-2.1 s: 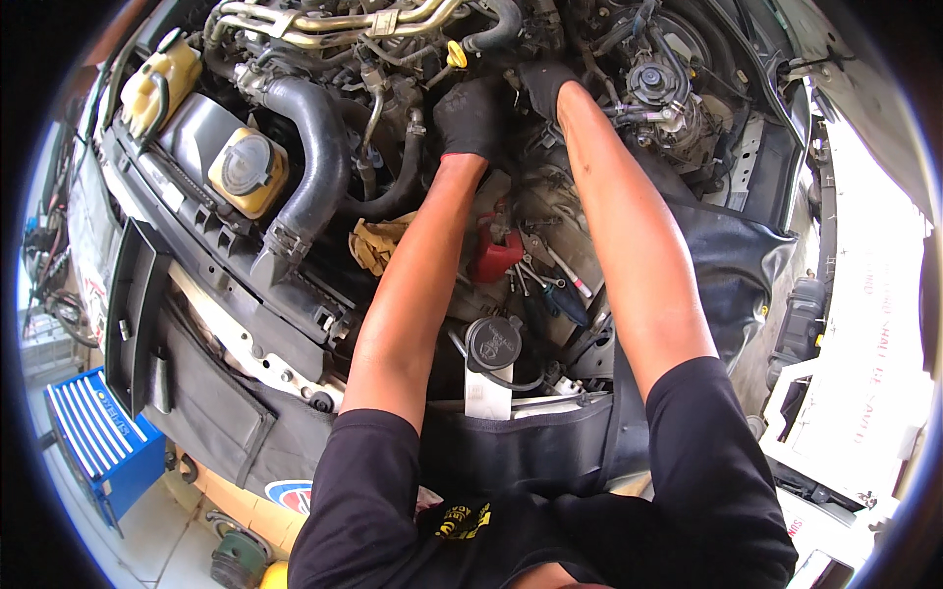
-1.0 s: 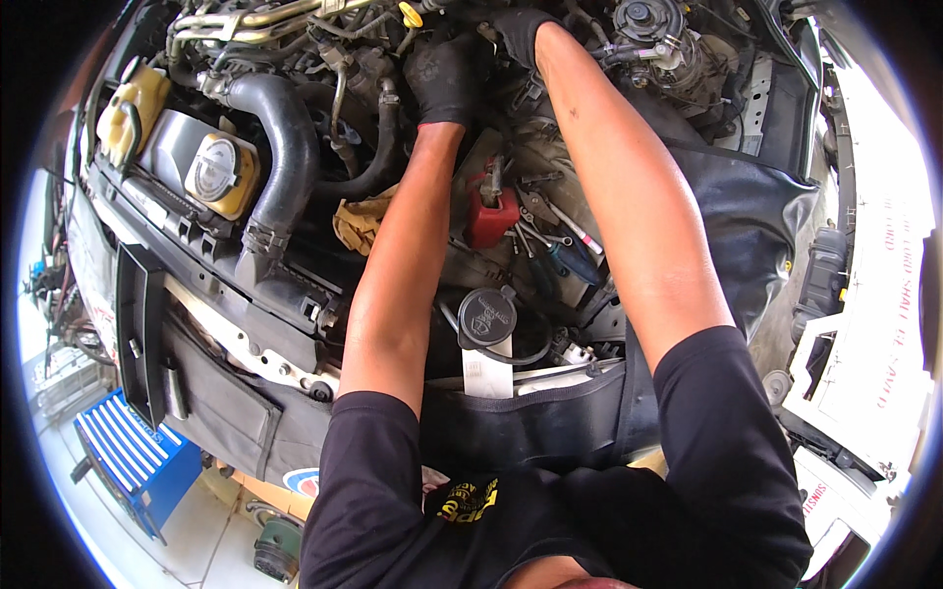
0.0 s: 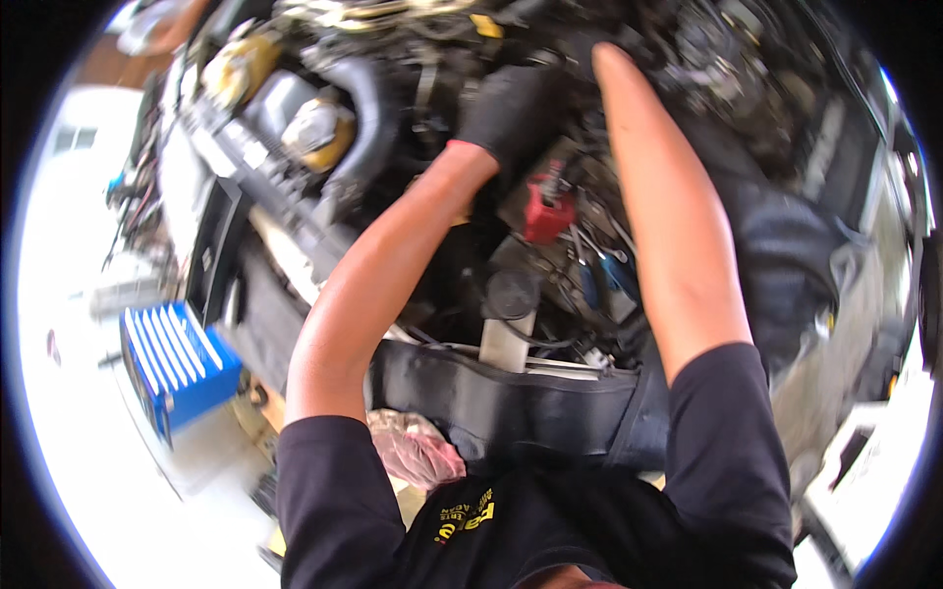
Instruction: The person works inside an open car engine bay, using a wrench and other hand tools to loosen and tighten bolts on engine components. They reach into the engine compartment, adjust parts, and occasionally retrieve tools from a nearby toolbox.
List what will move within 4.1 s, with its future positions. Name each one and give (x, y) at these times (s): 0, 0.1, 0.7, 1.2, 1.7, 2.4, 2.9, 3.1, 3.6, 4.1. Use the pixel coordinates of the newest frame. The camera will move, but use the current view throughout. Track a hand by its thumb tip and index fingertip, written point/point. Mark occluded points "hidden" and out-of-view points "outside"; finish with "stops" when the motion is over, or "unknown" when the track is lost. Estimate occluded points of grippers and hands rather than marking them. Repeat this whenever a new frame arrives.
blue-handled ratchet wrench: (607, 265) (607, 265) (607, 265) (607, 265) (620, 262) (641, 258) (735, 219) (721, 216) (679, 208) (625, 200)
chrome socket with extension bar: hidden hidden hidden hidden hidden hidden hidden hidden (610, 172) (543, 133)
left hand: (554, 106)/(550, 94) (519, 105)/(504, 84) (208, 272)/(207, 266) (224, 202)/(221, 167) (501, 160)/(505, 144) (521, 155)/(528, 141) (601, 180)/(600, 175) (605, 184)/(601, 174) (590, 150)/(604, 132) (531, 113)/(532, 81)
right hand: (530, 20)/(517, 2) (533, 14)/outside (531, 10)/outside (542, 61)/(549, 52) (585, 245)/(599, 233) (616, 197)/(616, 191) (672, 91)/(680, 100) (693, 69)/(697, 81) (663, 137)/(671, 129) (593, 213)/(608, 186)

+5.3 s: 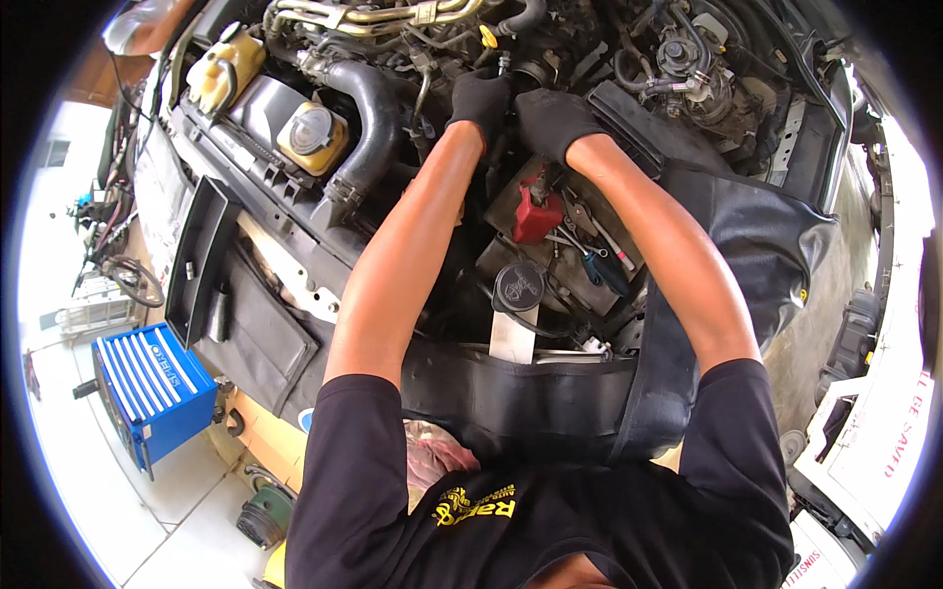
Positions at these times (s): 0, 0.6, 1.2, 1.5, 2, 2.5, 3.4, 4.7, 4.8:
blue-handled ratchet wrench: hidden hidden (555, 85) (538, 97) (543, 92) (527, 88) (596, 109) (611, 257) (612, 257)
chrome socket with extension bar: (502, 68) (512, 64) hidden hidden hidden hidden hidden (519, 64) (523, 63)
left hand: (510, 76)/(512, 80) (521, 72)/(515, 73) (505, 57)/(508, 60) (505, 59)/(509, 59) (521, 74)/(511, 67) (524, 89)/(510, 63) (516, 83)/(512, 62) (524, 99)/(528, 80) (533, 99)/(537, 80)
right hand: (529, 112)/(528, 110) (533, 97)/(529, 96) (543, 91)/(552, 74) (542, 107)/(550, 102) (549, 94)/(552, 90) (541, 100)/(541, 92) (512, 84)/(514, 84) (584, 203)/(588, 201) (590, 204)/(593, 202)

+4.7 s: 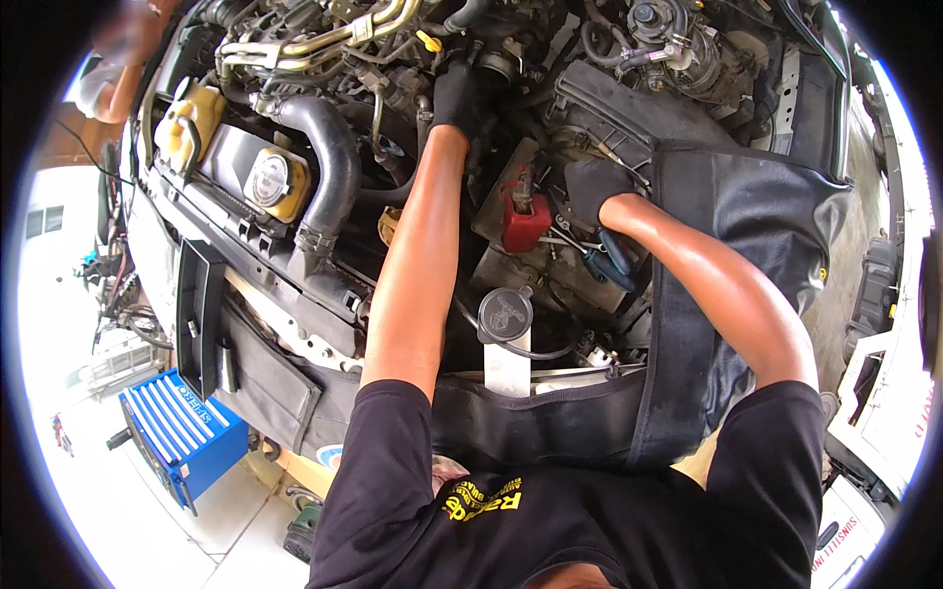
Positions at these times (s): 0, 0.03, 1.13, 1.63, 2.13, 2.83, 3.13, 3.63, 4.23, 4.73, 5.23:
left hand: (486, 90)/(487, 68) (496, 87)/(497, 66) (438, 84)/(430, 66) (473, 57)/(450, 54) (445, 48)/(442, 66) (452, 60)/(445, 80) (446, 66)/(448, 83) (453, 70)/(446, 65) (443, 100)/(440, 86) (430, 104)/(425, 96) (451, 88)/(442, 87)
right hand: (570, 191)/(575, 188) (577, 191)/(580, 188) (442, 73)/(435, 64) (456, 55)/(452, 51) (451, 59)/(445, 56) (451, 58)/(437, 52) (447, 68)/(439, 60) (451, 59)/(431, 52) (445, 63)/(430, 56) (456, 58)/(434, 53) (457, 59)/(442, 55)

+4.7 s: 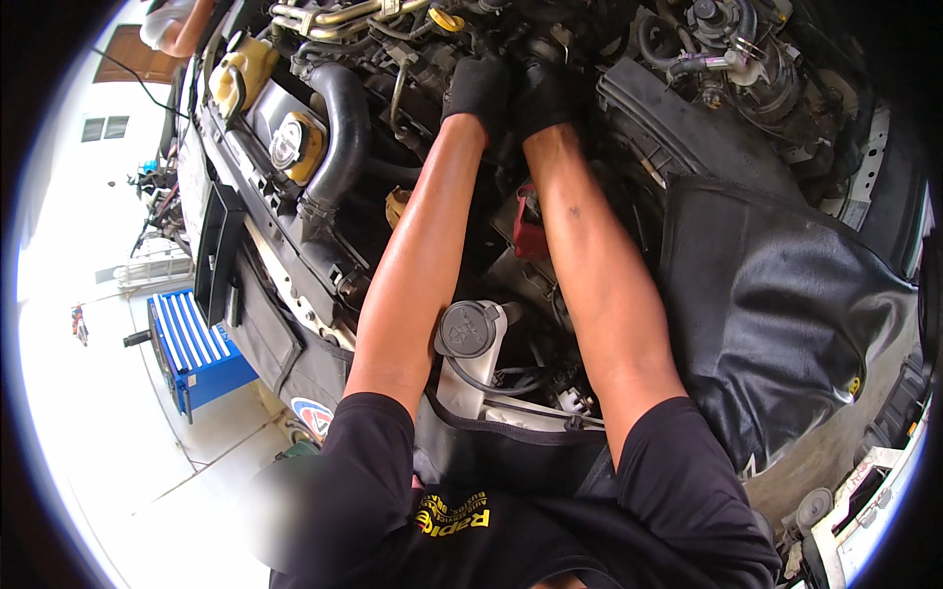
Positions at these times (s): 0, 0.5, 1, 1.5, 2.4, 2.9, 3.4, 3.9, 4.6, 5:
left hand: (492, 86)/(490, 77) (517, 74)/(509, 72) (503, 60)/(490, 68) (555, 53)/(551, 27) (532, 52)/(539, 36) (536, 54)/(525, 41) (537, 59)/(528, 48) (543, 48)/(528, 43) (544, 51)/(530, 40) (533, 53)/(526, 40)
right hand: (524, 44)/(504, 35) (527, 45)/(513, 39) (520, 40)/(512, 40) (495, 47)/(498, 40) (482, 62)/(490, 45) (480, 69)/(486, 49) (505, 57)/(497, 34) (476, 83)/(482, 55) (492, 60)/(497, 35) (494, 69)/(510, 40)

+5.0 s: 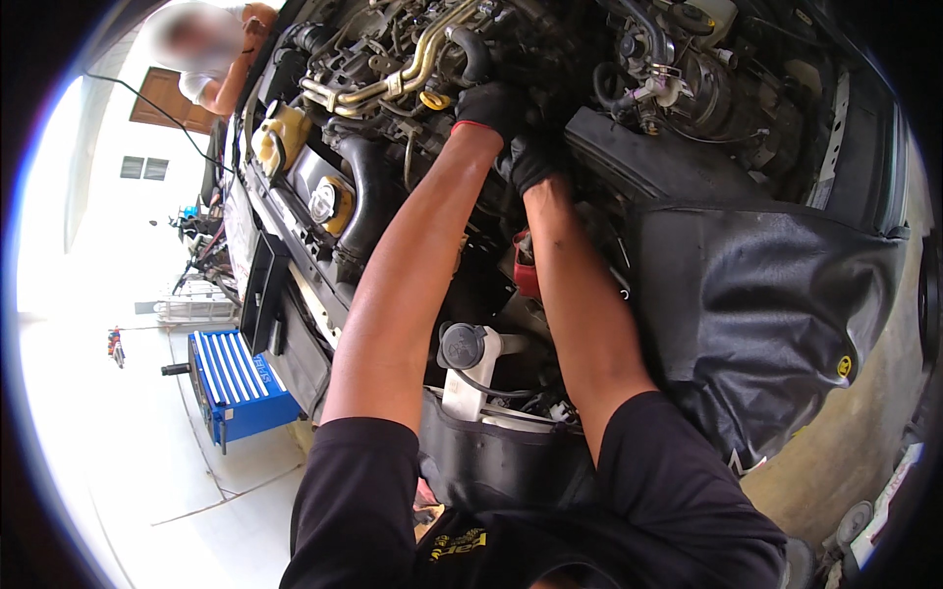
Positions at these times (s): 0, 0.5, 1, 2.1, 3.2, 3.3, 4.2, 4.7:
left hand: (523, 111)/(518, 99) (542, 102)/(535, 82) (540, 100)/(531, 87) (531, 107)/(527, 92) (528, 106)/(523, 96) (520, 110)/(515, 101) (524, 115)/(525, 107) (529, 109)/(526, 101)
right hand: (494, 128)/(505, 100) (487, 114)/(496, 88) (532, 102)/(511, 81) (482, 137)/(498, 96) (502, 133)/(505, 99) (524, 127)/(515, 96) (510, 136)/(505, 110) (519, 110)/(522, 87)

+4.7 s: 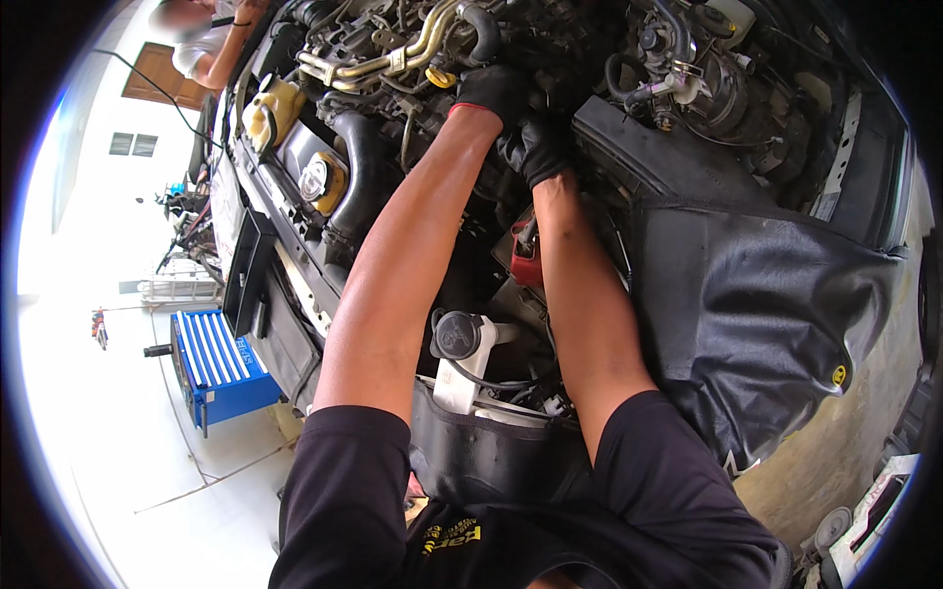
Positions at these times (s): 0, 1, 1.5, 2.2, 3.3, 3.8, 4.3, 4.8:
chrome socket with extension bar: hidden hidden hidden hidden (234, 267) (208, 295) (228, 290) (232, 330)
left hand: (525, 99)/(522, 91) (515, 92)/(512, 89) (513, 94)/(512, 86) (508, 102)/(523, 90) (236, 295)/(227, 276) (211, 308)/(209, 295) (226, 307)/(223, 296) (219, 321)/(234, 300)
right hand: (517, 99)/(520, 76) (493, 135)/(507, 98) (496, 136)/(492, 106) (501, 134)/(489, 107) (243, 253)/(231, 242) (206, 290)/(207, 283) (225, 280)/(224, 274) (327, 316)/(302, 277)

